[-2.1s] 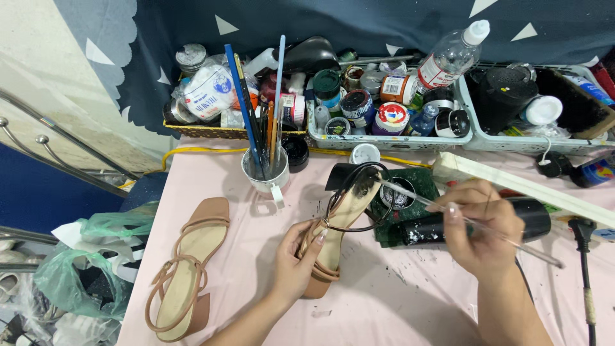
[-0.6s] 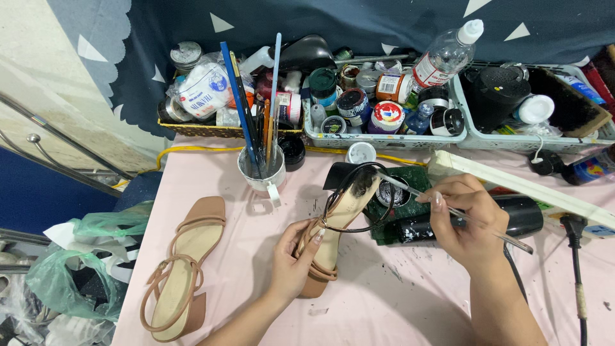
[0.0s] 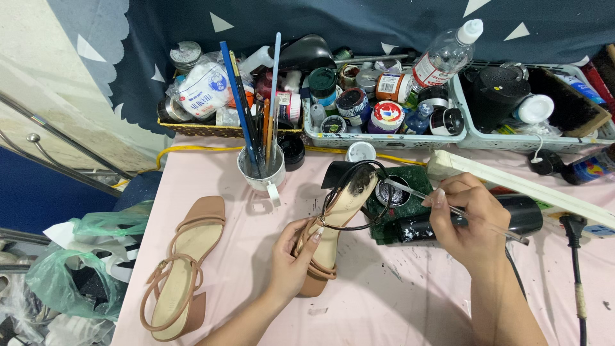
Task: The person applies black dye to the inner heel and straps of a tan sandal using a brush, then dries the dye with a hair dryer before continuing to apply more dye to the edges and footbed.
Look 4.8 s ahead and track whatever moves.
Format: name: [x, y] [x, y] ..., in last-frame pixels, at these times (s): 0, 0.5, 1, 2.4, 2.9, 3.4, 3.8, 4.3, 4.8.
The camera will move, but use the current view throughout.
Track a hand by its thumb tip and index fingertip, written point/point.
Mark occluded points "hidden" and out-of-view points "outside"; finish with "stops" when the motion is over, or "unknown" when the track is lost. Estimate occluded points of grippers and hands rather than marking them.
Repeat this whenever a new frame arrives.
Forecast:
clear-handled paintbrush: [454, 210] [450, 210] [446, 214] [438, 220] [435, 217] [427, 220] [423, 222] [426, 230] [419, 232]
right hand: [437, 189]/[452, 198] [431, 191]/[445, 198] [428, 194]/[442, 201] [417, 198]/[430, 203] [417, 200]/[431, 205] [416, 202]/[429, 207] [408, 207]/[424, 212] [405, 210]/[416, 221] [396, 217]/[398, 219]

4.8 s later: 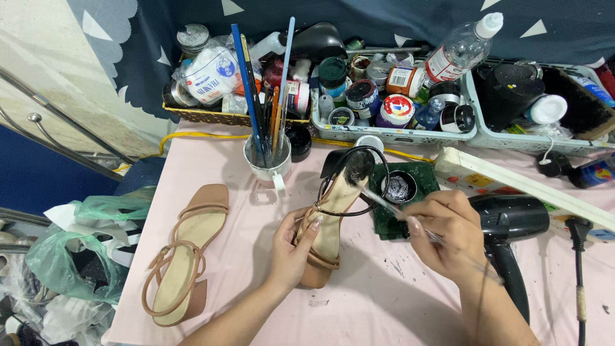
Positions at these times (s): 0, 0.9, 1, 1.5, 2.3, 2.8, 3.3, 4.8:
clear-handled paintbrush: [429, 232] [418, 227] [419, 231] [415, 234] [414, 241] [415, 241] [419, 240] [457, 214]
right hand: [405, 215]/[408, 218] [401, 212]/[414, 218] [402, 213]/[416, 219] [399, 217]/[413, 226] [395, 222]/[403, 228] [399, 223]/[402, 228] [402, 216]/[411, 226] [442, 196]/[450, 202]

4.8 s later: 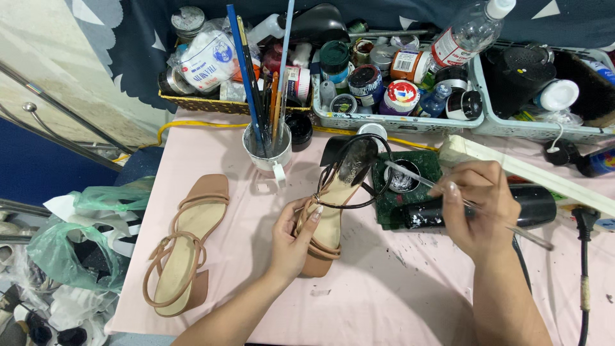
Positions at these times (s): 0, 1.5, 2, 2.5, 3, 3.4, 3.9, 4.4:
tan sandal with black-dyed heel: [331, 205] [333, 205] [332, 206] [334, 206] [333, 207] [330, 207] [331, 207] [302, 198]
clear-handled paintbrush: [463, 202] [450, 226] [442, 215] [437, 219] [430, 228] [530, 209] [407, 246] [380, 141]
left hand: [317, 215]/[315, 200] [319, 215]/[316, 201] [318, 215]/[316, 201] [319, 214]/[317, 201] [317, 215]/[315, 201] [312, 212]/[312, 200] [307, 211]/[307, 201] [288, 215]/[287, 206]
right hand: [448, 183]/[457, 190] [427, 196]/[433, 210] [427, 197]/[428, 211] [421, 200]/[430, 213] [413, 212]/[421, 220] [519, 199]/[528, 198] [406, 258]/[404, 240] [374, 131]/[377, 134]

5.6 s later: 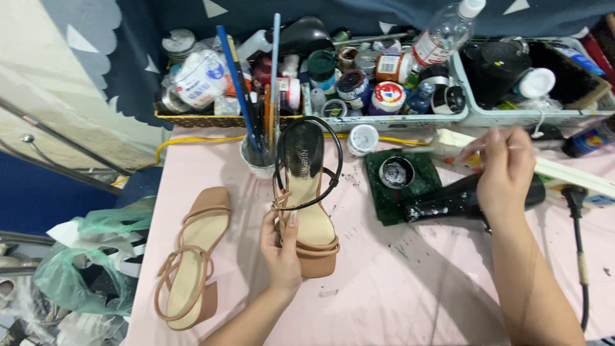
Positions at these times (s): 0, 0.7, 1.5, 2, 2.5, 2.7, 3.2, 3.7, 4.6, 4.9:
tan sandal with black-dyed heel: [307, 199] [330, 217] [325, 233] stops
clear-handled paintbrush: [459, 148] [431, 195] [442, 197] [419, 197] [394, 197] [391, 202] [390, 211] stops
black hair dryer: [466, 199] [466, 199] [466, 199] [466, 199] [488, 193] [528, 175] [423, 131] [424, 123] [395, 116] [401, 121]
left hand: [291, 220]/[286, 208] [319, 220]/[316, 211] [321, 245]/[279, 207] [418, 189]/[434, 170] [378, 245]/[392, 227] [375, 255]/[387, 235] [382, 261]/[389, 243] stops
right hand: [492, 133]/[484, 150] [432, 200]/[433, 198] [442, 198]/[445, 195] [408, 191]/[414, 176] [488, 242]/[497, 239] [523, 231]/[533, 226] [461, 188]/[472, 157] [467, 180]/[477, 142] [434, 167]/[443, 128] [449, 174]/[449, 131]

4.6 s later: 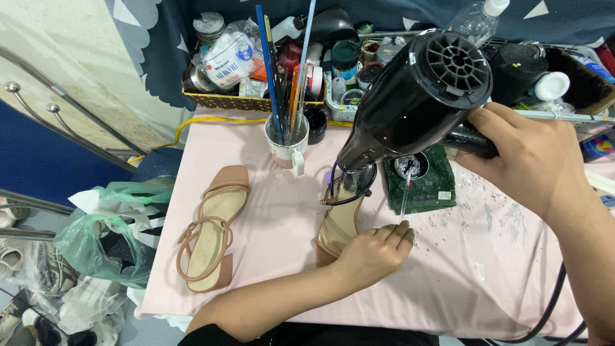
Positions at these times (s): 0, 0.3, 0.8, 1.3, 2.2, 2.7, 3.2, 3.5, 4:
black hair dryer: [423, 101] [428, 107] [454, 110] [427, 99] [453, 110] [444, 111] [457, 107] [448, 102] [533, 139]
left hand: [396, 246]/[402, 232] [394, 246]/[402, 232] [394, 247]/[402, 233] [397, 247]/[400, 235] [394, 248]/[402, 236] [394, 247]/[401, 236] [396, 246]/[401, 236] [396, 246]/[400, 236] [388, 236]/[399, 220]
right hand: [457, 152]/[470, 115] [470, 161]/[475, 119] [502, 164]/[503, 122] [461, 153]/[479, 116] [488, 160]/[503, 125] [482, 160]/[496, 124] [490, 158]/[510, 126] [482, 156]/[499, 118] [527, 188]/[550, 176]

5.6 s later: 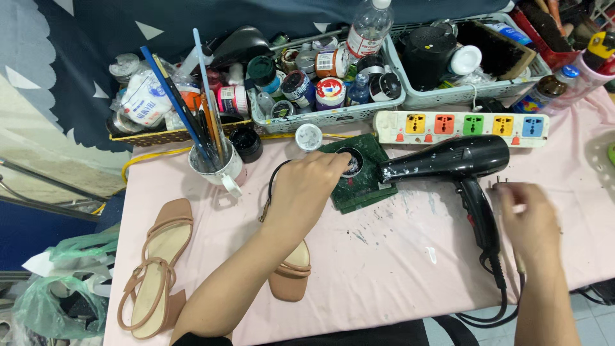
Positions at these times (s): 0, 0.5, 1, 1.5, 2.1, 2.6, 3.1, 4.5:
black power plug: [500, 192] [592, 170] [515, 140] [449, 115] [441, 116] [446, 119] stops
left hand: [328, 175]/[341, 157] [331, 173]/[345, 159] [338, 171]/[342, 158] [340, 170]/[343, 156] [339, 172]/[348, 154] [345, 171]/[349, 155] [366, 182]/[348, 150] [347, 229]/[338, 207]
right hand: [498, 192]/[504, 192] [582, 192]/[584, 192] unknown

